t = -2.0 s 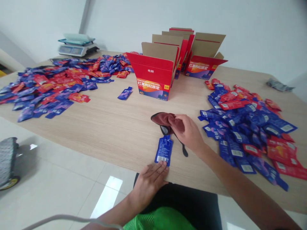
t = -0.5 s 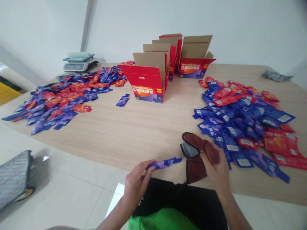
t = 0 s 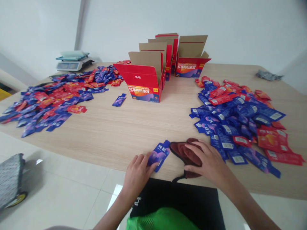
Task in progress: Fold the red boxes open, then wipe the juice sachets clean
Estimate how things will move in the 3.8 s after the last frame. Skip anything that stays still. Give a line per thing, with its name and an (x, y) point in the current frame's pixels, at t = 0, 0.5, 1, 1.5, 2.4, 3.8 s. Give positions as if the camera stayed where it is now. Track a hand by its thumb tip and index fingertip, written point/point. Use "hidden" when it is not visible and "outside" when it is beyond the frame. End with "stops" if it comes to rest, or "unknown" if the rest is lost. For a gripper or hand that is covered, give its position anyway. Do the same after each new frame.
dark red cloth: (188, 155) (184, 155) (153, 167) (164, 130) (151, 164) (179, 134)
left hand: (156, 163)/(153, 153) (155, 179)/(158, 169) (159, 184)/(163, 180) (157, 185)/(163, 178) (158, 184)/(164, 179) (163, 184)/(166, 172)
right hand: (187, 165)/(187, 147) (185, 158)/(180, 149) (153, 173)/(152, 164) (164, 138)/(162, 132) (154, 167)/(151, 164) (179, 133)/(181, 127)

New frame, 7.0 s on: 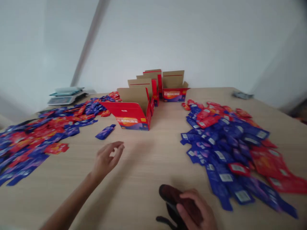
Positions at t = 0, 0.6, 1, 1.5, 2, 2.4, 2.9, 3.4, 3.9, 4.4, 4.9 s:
dark red cloth: (180, 204) outside outside outside (234, 215) (178, 196) (171, 222) (176, 174) (175, 175) (169, 208) (196, 177)
blue juice sachet: (218, 185) (222, 186) (216, 185) (185, 202) (183, 209) (181, 215) (181, 204) (181, 207) (181, 207) (178, 206) (182, 208)
left hand: (121, 148)/(123, 144) (229, 189)/(228, 173) (223, 222)/(222, 189) outside/(190, 222) outside outside outside outside outside outside outside
right hand: (178, 209)/(178, 204) outside outside outside (228, 210)/(227, 195) (177, 194)/(174, 187) (175, 224)/(170, 216) (179, 183)/(175, 175) (176, 174)/(172, 171) (173, 212)/(169, 209) (197, 177)/(198, 171)

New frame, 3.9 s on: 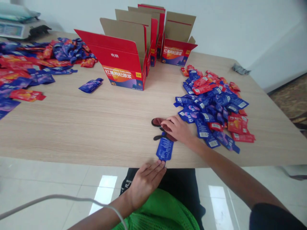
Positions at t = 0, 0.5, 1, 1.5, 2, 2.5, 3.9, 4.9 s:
dark red cloth: (165, 128) (156, 147) (185, 126) (197, 148) (198, 149) (195, 149) (150, 125) (144, 156)
blue juice sachet: (165, 148) (163, 147) (167, 148) (165, 158) (159, 147) (155, 143) (153, 145) (153, 143)
left hand: (159, 176)/(167, 169) (159, 176)/(166, 169) (160, 178)/(170, 169) (160, 176)/(168, 168) (156, 136)/(156, 138) (156, 158)/(159, 146) (154, 170)/(159, 162) (154, 171)/(159, 166)
right hand: (166, 127)/(162, 125) (160, 150)/(157, 148) (186, 126)/(188, 121) (200, 145)/(203, 142) (201, 145)/(204, 142) (198, 143)/(202, 140) (151, 124)/(148, 122) (151, 152)/(147, 149)

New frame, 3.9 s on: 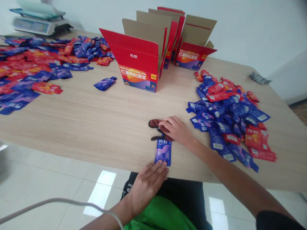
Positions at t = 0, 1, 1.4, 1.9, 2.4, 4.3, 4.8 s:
dark red cloth: (162, 129) (156, 163) (160, 126) (157, 152) (178, 125) hidden hidden
blue juice sachet: (164, 151) (164, 148) (163, 151) (161, 151) (163, 150) (103, 83) (104, 82)
left hand: (164, 179)/(170, 170) (164, 180)/(169, 174) (164, 179)/(169, 171) (164, 179)/(169, 173) (167, 182)/(171, 170) (94, 87)/(101, 84) (94, 91)/(99, 85)
right hand: (163, 128)/(160, 126) (163, 158)/(159, 155) (161, 126)/(158, 124) (158, 152)/(156, 151) (181, 121)/(183, 117) unknown

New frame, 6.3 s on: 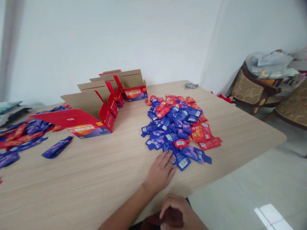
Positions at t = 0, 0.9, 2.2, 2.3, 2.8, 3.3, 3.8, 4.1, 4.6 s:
dark red cloth: (168, 219) (158, 178) (128, 164) (121, 208) (126, 161) (130, 180) (122, 214) (130, 171) (126, 213)
blue juice sachet: (169, 153) (132, 204) (131, 196) (130, 191) (131, 196) (131, 198) (130, 193) (129, 196) (130, 192)
left hand: (175, 170)/(175, 158) outside/(146, 229) outside/(144, 229) outside/(144, 228) outside/(143, 229) outside stops
right hand: outside/(161, 222) (155, 175)/(159, 165) (131, 175)/(127, 169) (130, 203)/(125, 200) (129, 165)/(127, 160) (134, 181)/(131, 177) (131, 212)/(124, 210) (134, 172)/(132, 169) (134, 213)/(127, 211)

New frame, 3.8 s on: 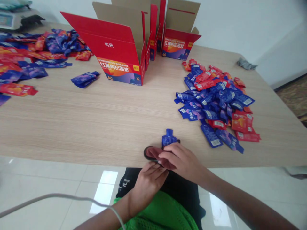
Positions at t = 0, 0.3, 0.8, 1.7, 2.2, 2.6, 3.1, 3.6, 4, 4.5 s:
dark red cloth: (159, 157) (162, 127) (162, 158) (199, 140) (194, 146) (196, 151) (190, 148) (149, 147) (157, 123) (148, 136)
blue juice sachet: (168, 145) (169, 148) (169, 145) (169, 149) (167, 153) (156, 143) (156, 144) (155, 139) (153, 144) (152, 145)
left hand: (166, 174)/(170, 172) (166, 175)/(169, 173) (166, 174)/(170, 172) (166, 174)/(174, 165) (164, 170)/(170, 164) (147, 147)/(142, 142) (149, 160)/(151, 152) (151, 172)/(155, 167) stops
right hand: (167, 159)/(163, 156) (167, 130)/(165, 126) (169, 161)/(165, 157) (198, 138)/(201, 130) (196, 161)/(191, 141) (190, 158)/(192, 135) (189, 163)/(186, 148) (150, 156)/(151, 150) (157, 130)/(157, 127) (147, 146)/(147, 143)

